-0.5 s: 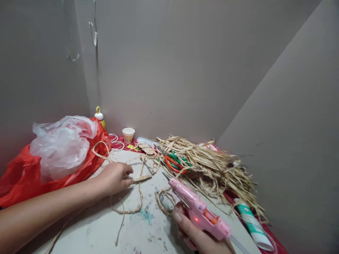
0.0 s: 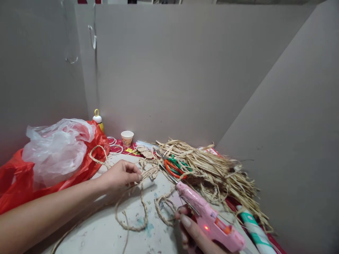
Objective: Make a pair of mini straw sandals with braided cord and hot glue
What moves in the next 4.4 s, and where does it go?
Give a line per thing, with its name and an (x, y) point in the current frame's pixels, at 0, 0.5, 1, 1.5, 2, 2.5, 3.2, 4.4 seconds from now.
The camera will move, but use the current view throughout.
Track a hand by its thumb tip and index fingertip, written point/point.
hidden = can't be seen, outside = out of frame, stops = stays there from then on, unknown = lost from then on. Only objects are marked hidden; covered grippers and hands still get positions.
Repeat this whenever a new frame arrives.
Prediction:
pink hot glue gun: hidden hidden (200, 220) (199, 221) (197, 223) (198, 226) (196, 222) (221, 209)
braided straw sandal sole with trailing cord: (149, 173) (160, 187) (164, 200) (167, 251) (160, 243) (163, 217) (166, 228) (169, 200)
left hand: (142, 179)/(141, 183) (162, 203)/(156, 200) (167, 223)/(161, 215) (151, 230)/(166, 224) (166, 220)/(161, 217) (165, 221)/(156, 212) (158, 226)/(169, 233) (158, 202)/(156, 196)

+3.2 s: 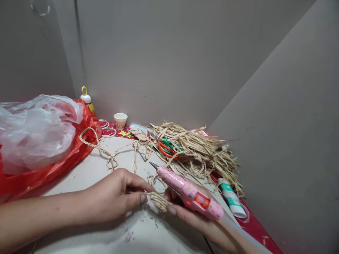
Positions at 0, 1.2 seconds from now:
pink hot glue gun: (188, 194) (211, 181)
braided straw sandal sole with trailing cord: (159, 201) (162, 176)
left hand: (151, 200)/(161, 205) (151, 179)/(149, 174)
right hand: (168, 205)/(159, 184) (182, 175)/(180, 178)

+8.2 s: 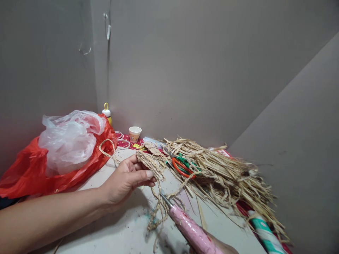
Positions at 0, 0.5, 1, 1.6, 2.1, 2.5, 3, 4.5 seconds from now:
braided straw sandal sole with trailing cord: (150, 164) (148, 156) (151, 172) (171, 187) (178, 196) (169, 205) (172, 205) (176, 213)
left hand: (157, 174)/(155, 164) (150, 161)/(148, 152) (147, 189)/(148, 177) (156, 181)/(151, 176) (151, 192)/(153, 192) (150, 196)/(155, 200) (153, 204)/(156, 215) (164, 214)/(171, 207)

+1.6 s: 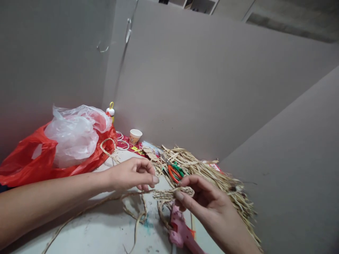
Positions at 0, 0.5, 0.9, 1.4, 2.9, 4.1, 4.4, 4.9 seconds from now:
braided straw sandal sole with trailing cord: (174, 193) (179, 202) (170, 210) (173, 210) (177, 218) (177, 218) (174, 214) (178, 209)
left hand: (161, 186)/(155, 180) (154, 196)/(157, 196) (153, 199)/(158, 204) (156, 207)/(159, 218) (166, 218)/(172, 212) (161, 209)/(170, 203) (156, 190)/(155, 197) (159, 193)/(165, 189)
right hand: (175, 190)/(178, 189) (182, 207)/(175, 193) (173, 215)/(171, 229) (174, 216)/(180, 229) (172, 220)/(172, 231) (173, 223)/(174, 231) (173, 218)/(177, 230) (181, 207)/(179, 221)

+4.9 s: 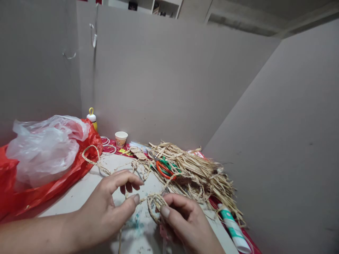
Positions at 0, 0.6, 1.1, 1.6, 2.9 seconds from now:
braided straw sandal sole with trailing cord: (158, 205) (156, 207) (157, 207) (155, 206) (153, 211)
left hand: (136, 194)/(142, 188) (143, 202)/(146, 203) (147, 203)/(143, 207) (152, 204)/(144, 204) (150, 209)/(148, 203)
right hand: (158, 203)/(161, 217) (155, 204)/(160, 221) (152, 206)/(159, 224) (150, 206)/(156, 223) (152, 215)/(151, 232)

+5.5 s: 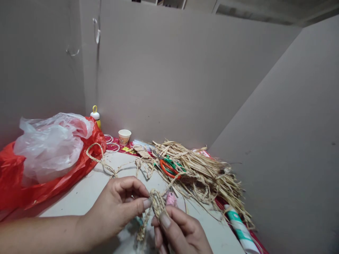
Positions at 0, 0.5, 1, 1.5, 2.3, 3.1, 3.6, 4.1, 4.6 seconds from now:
braided straw sandal sole with trailing cord: (158, 206) (165, 210) (164, 210) (161, 213) (173, 196) (159, 197) (156, 220) (164, 200) (159, 205)
left hand: (152, 202)/(147, 200) (151, 192)/(149, 192) (149, 205)/(155, 190) (149, 212)/(157, 194) (160, 248)/(163, 198) (141, 173)/(140, 168) (155, 207)/(148, 223) (154, 203)/(147, 209) (152, 225)/(152, 213)

